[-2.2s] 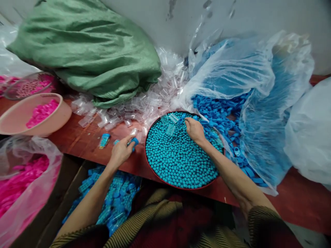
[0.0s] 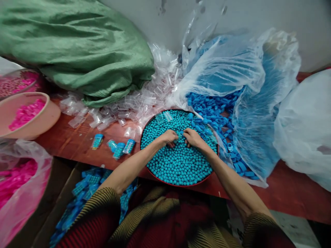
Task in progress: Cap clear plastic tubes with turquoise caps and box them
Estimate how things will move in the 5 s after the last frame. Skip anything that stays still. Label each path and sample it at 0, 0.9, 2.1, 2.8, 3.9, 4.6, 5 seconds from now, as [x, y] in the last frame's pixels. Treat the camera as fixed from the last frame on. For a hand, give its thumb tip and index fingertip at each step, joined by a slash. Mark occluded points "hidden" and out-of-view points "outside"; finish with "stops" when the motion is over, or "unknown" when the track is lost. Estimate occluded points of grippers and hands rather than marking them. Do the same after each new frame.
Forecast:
clear plastic bead tube: [176, 139] [176, 137] [175, 138] [174, 142] [133, 146] [127, 149] [115, 155]
blue plastic cap: [185, 134] [179, 134] [178, 136] [175, 138] [136, 144] [126, 144] [115, 152]
left hand: [179, 139]/[178, 140] [179, 136]/[180, 130] [178, 141]/[178, 131] [178, 137]/[177, 135] [135, 148]/[135, 142] [119, 140]/[114, 133] [111, 150]/[106, 142]
right hand: [183, 133]/[181, 134] [182, 135]/[177, 135] [174, 144]/[174, 132] [167, 150]/[173, 133] [175, 151]/[171, 144] [131, 145]/[130, 142] [117, 160]/[116, 157]

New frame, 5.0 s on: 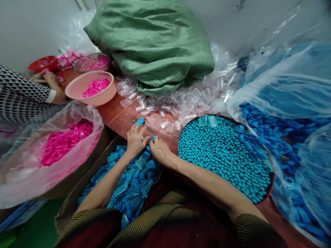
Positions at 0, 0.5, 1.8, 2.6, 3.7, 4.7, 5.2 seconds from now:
blue-capped tube of beads: [140, 123] hidden [144, 134] stops
left hand: [149, 135]/[146, 126] [150, 136]/[149, 130] [205, 137]/[209, 129] [209, 157]/[220, 154] [216, 148]/[212, 146] [212, 151]/[215, 144] [214, 154]/[218, 142]
right hand: [154, 146]/[152, 143] [166, 125]/[163, 122] [217, 132]/[217, 129] [217, 152]/[221, 153] [226, 152]/[220, 146] [220, 155]/[214, 147] [223, 153]/[214, 153]

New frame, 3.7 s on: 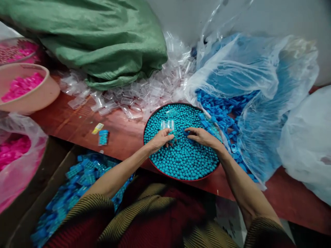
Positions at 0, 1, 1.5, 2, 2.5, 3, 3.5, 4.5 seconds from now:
blue plastic cap: hidden [177, 134] [179, 136] [179, 138] [179, 142] [179, 137] [177, 136] hidden
left hand: [177, 136]/[175, 135] [175, 139]/[177, 131] [176, 142]/[179, 130] [177, 143]/[181, 132] [178, 143]/[178, 137] [177, 143]/[180, 130] [178, 143]/[179, 134] [134, 130]/[138, 122]
right hand: [188, 137]/[183, 133] [182, 141]/[178, 134] [183, 139]/[177, 140] [182, 141]/[178, 141] [182, 144]/[179, 141] [182, 143]/[176, 136] [172, 148]/[174, 134] [179, 143]/[176, 136]

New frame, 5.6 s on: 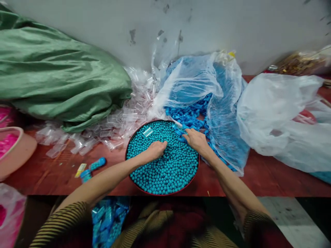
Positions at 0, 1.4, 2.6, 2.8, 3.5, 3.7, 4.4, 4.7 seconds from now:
clear plastic bead tube: hidden [165, 148] [159, 150] [158, 150] [157, 154] [156, 154] [156, 154] [156, 158]
blue plastic cap: [184, 134] [171, 143] [162, 147] [161, 148] [161, 151] [160, 152] [159, 152] [157, 155]
left hand: [162, 152]/[164, 147] [171, 148]/[169, 143] [163, 152]/[162, 145] [162, 153]/[160, 141] [161, 156]/[162, 145] [161, 156]/[161, 147] [159, 157]/[159, 146] [160, 158]/[160, 151]
right hand: [183, 136]/[184, 133] [173, 146]/[169, 143] [164, 147]/[162, 148] [163, 148]/[161, 149] [167, 157]/[159, 152] [166, 158]/[158, 154] [158, 158]/[156, 147] [152, 170]/[155, 148]

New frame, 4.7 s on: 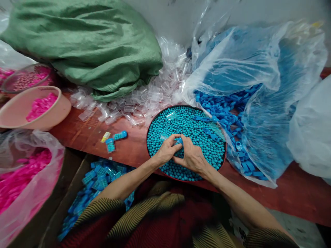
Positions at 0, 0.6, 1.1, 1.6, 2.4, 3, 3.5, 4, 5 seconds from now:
clear plastic bead tube: [178, 144] [144, 140] [120, 144] stops
clear plastic bead tube: hidden [167, 140] [167, 135] [169, 137] [173, 139] [170, 139] [183, 136] [180, 134] [173, 138]
blue plastic cap: [179, 141] [147, 138] [124, 140] stops
left hand: [183, 145]/[183, 138] [148, 142]/[149, 136] [150, 140]/[153, 133] [167, 142]/[170, 135] [173, 139]/[172, 134] [174, 139]/[175, 137] [189, 135]/[188, 132] [183, 134]/[181, 131] [176, 139]/[177, 133]
right hand: [171, 154]/[178, 133] [170, 152]/[168, 142] [167, 140]/[167, 137] [186, 153]/[182, 148] [176, 140]/[177, 134] [189, 137]/[189, 133] [199, 128]/[198, 125] [194, 137]/[195, 135] [190, 134]/[189, 137]

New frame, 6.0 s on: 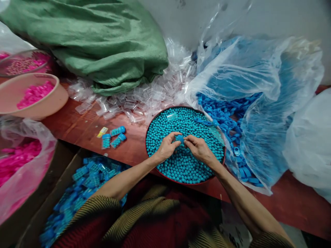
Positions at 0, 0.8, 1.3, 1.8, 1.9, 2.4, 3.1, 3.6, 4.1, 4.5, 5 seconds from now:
clear plastic bead tube: [178, 140] [177, 139] [177, 141] [134, 134] [136, 135] [131, 135] stops
clear plastic bead tube: [171, 116] [171, 116] [171, 116] [171, 116] [171, 116] [174, 116] [189, 131] [188, 134] [182, 131] [181, 134] [183, 137]
blue plastic cap: [180, 138] [179, 136] [177, 138] [138, 133] [138, 134] [132, 131] stops
blue plastic cap: hidden hidden hidden hidden hidden hidden hidden [196, 125] [190, 129] [186, 132] [187, 137]
left hand: [181, 143]/[183, 135] [181, 141]/[182, 131] [183, 141]/[181, 137] [138, 134]/[138, 128] [136, 130]/[135, 123] [176, 121]/[176, 117] [194, 134]/[191, 134] [193, 132]/[189, 133] [186, 130]/[184, 130] [187, 136]/[186, 128] [187, 139]/[186, 131]
right hand: [184, 142]/[182, 145] [174, 151]/[178, 131] [169, 151]/[176, 133] [177, 133]/[175, 128] [178, 122]/[177, 118] [205, 130]/[202, 127] [200, 126]/[199, 124] [197, 131]/[196, 129] [195, 130]/[189, 128] [189, 134]/[185, 136] [190, 140]/[185, 141]

